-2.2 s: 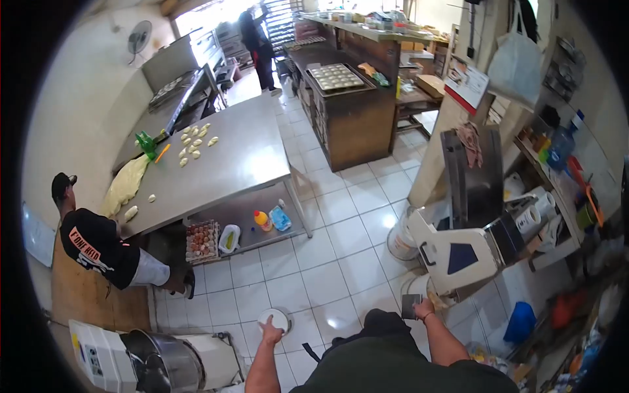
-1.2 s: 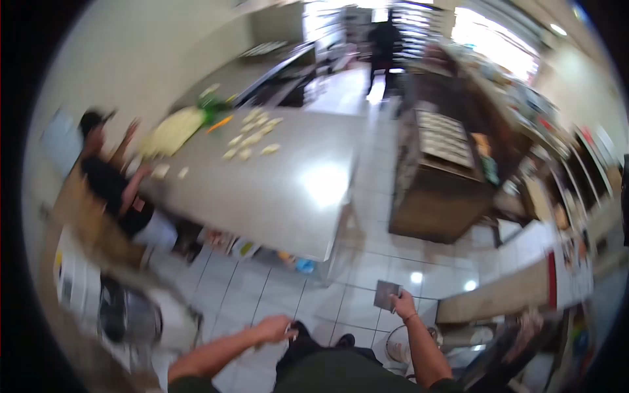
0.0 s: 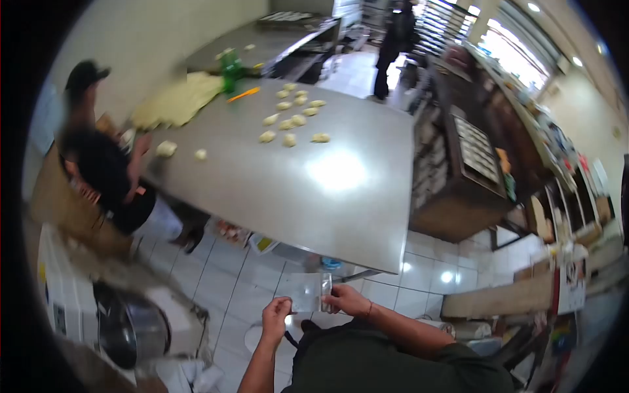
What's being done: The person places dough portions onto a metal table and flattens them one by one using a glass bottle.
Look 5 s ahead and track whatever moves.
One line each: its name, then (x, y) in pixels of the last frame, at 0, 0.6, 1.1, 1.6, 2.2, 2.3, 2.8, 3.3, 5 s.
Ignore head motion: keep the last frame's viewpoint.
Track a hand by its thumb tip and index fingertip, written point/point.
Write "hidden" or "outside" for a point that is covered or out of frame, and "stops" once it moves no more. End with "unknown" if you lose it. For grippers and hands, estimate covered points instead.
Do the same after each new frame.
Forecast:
metal dough scraper: (311, 292) (416, 256) (476, 212) (474, 148) (454, 119) (451, 121) hidden hidden hidden
left hand: (289, 302)/(291, 301) (382, 251)/(382, 251) (435, 224)/(433, 225) (432, 177)/(426, 172) (448, 198)/(442, 199) (452, 187)/(446, 191) (512, 112)/(506, 110) (589, 223)/(583, 197) (222, 324)/(216, 315)
right hand: (323, 297)/(323, 299) (423, 261)/(419, 265) (478, 217)/(476, 220) (477, 152)/(477, 153) (457, 121)/(458, 121) (456, 123)/(456, 122) (439, 132)/(439, 134) (429, 247)/(427, 246) (233, 334)/(229, 336)

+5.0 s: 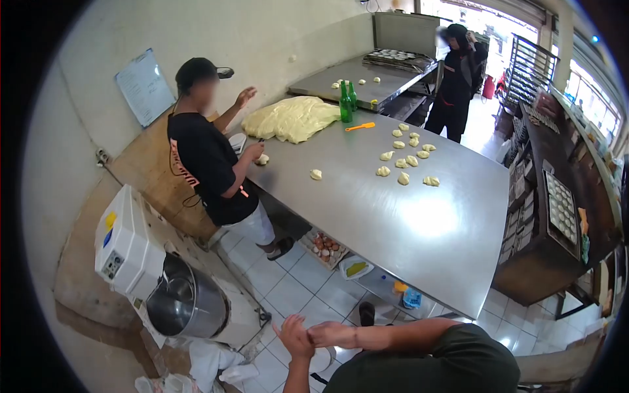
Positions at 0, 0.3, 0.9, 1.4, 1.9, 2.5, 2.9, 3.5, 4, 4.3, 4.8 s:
dab of yellow butter: hidden hidden hidden hidden hidden (372, 101) (379, 105) (377, 102) (380, 104) (376, 112) (481, 277)
left hand: (307, 328)/(301, 319) (305, 300)/(301, 296) (319, 155)/(317, 156) (325, 151)/(322, 145) stops
right hand: (313, 339)/(307, 341) (356, 249)/(359, 260) (376, 163)/(374, 166) (370, 110)/(369, 111) (372, 110)/(370, 110) (372, 106)/(371, 104) (380, 109)/(380, 105) (380, 107)/(378, 102) (379, 109)/(379, 106) (375, 117)/(375, 114) (468, 271)/(476, 276)

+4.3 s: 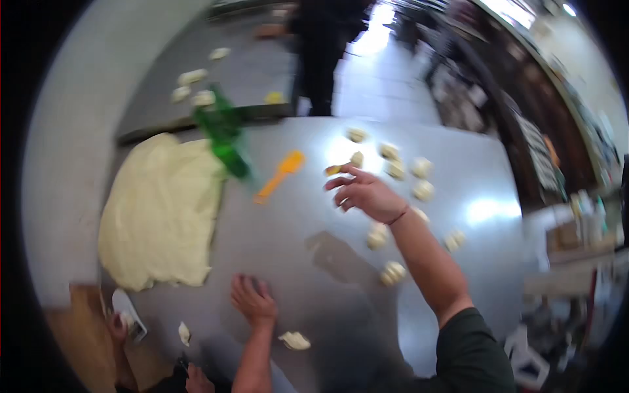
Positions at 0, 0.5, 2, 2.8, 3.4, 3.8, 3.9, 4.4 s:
small dough portion: (295, 341) (295, 341) (295, 341) outside outside outside outside outside
dab of yellow butter: (333, 170) (520, 312) hidden hidden hidden hidden hidden hidden
left hand: (261, 284)/(248, 278) (262, 284)/(252, 278) (313, 356)/(290, 356) outside outside outside outside outside
right hand: (344, 191)/(331, 174) (509, 314)/(514, 310) (318, 349)/(321, 318) (297, 391)/(278, 377) (333, 373)/(316, 355) (357, 382)/(342, 364) (378, 361)/(370, 337) (428, 343)/(423, 319)

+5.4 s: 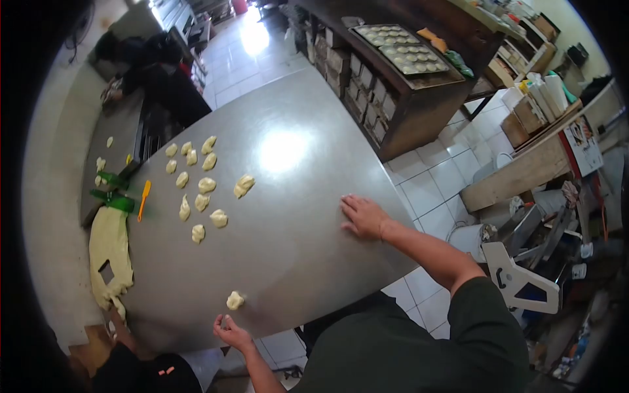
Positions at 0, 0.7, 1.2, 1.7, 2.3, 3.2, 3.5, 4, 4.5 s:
small dough portion: (235, 300) (235, 300) (235, 300) (235, 300) (235, 300) (227, 330) (221, 370) (216, 346) (293, 302)
left hand: (225, 316)/(220, 315) (245, 311)/(236, 309) (251, 299)/(247, 294) (250, 305)/(244, 300) (244, 324)/(242, 323) (233, 333)/(220, 324) (226, 369)/(214, 365) (221, 350)/(210, 342) (288, 302)/(273, 293)
right hand: (342, 232)/(337, 209) (370, 231)/(383, 204) (328, 184)/(331, 174) (274, 228)/(262, 209) (380, 254)/(405, 235) (227, 269)/(230, 241) (171, 308)/(163, 286) (237, 276)/(226, 253) (330, 285)/(324, 257)

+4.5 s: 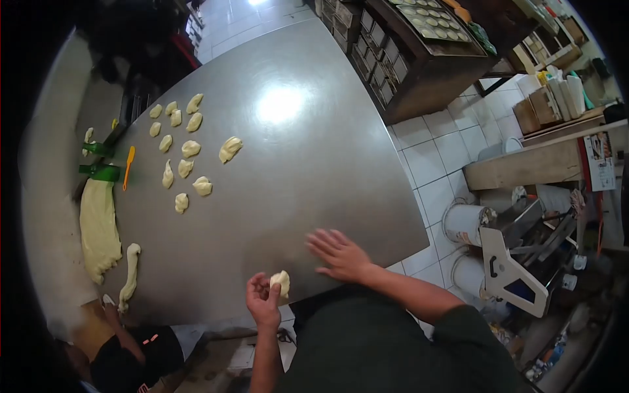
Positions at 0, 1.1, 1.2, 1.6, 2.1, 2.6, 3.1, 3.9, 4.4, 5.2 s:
small dough portion: (280, 284) (246, 238) stops
green glass bottle: (96, 155) (96, 155) (96, 155) (96, 155) (104, 151) (92, 157) (150, 279) (302, 268) (287, 262) (231, 282)
left hand: (275, 284)/(260, 273) (143, 226)/(139, 225) (125, 207)/(121, 205) (95, 139)/(85, 147) (91, 143)/(88, 143) (76, 162)/(76, 162) (107, 255)/(110, 257) (206, 223)/(231, 236) (212, 223)/(235, 235) (270, 387)/(249, 370)
right hand: (322, 265)/(316, 234) (296, 248)/(306, 225) (290, 260)/(300, 239) (272, 267)/(297, 249) (277, 267)/(304, 252) (262, 283)/(264, 266) (231, 297)/(219, 277) (278, 289)/(278, 264) (284, 290)/(276, 253) (219, 233)/(210, 245)

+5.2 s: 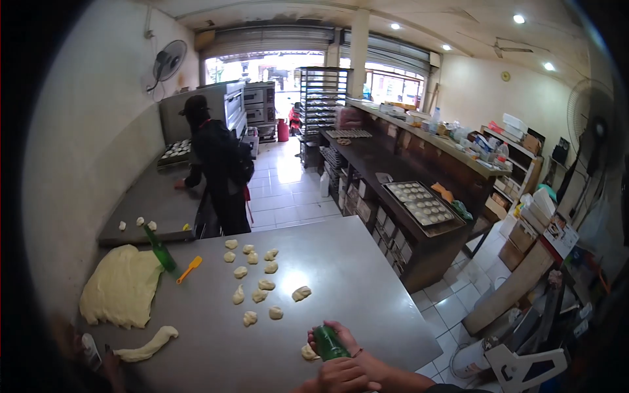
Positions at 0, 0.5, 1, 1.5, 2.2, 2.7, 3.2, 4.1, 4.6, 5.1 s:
green glass bottle: (332, 349) (308, 324) (326, 358) (333, 352) outside outside outside (281, 348) (362, 370) (401, 365)
left hand: (380, 385)/(364, 376) (336, 379)/(328, 374) (326, 347)/(322, 344) (291, 340)/(295, 343) (250, 391)/(258, 390) outside outside (277, 365)/(290, 363) (346, 366)/(339, 367) (325, 356)/(311, 347)
right hand: (325, 322)/(315, 329) (309, 339)/(309, 333) (327, 372)/(331, 356) (389, 348)/(390, 337) (357, 372)/(351, 352) (247, 367)/(246, 348) outside/(178, 382) (284, 347)/(283, 346) (379, 370)/(370, 359) (404, 371)/(406, 356)

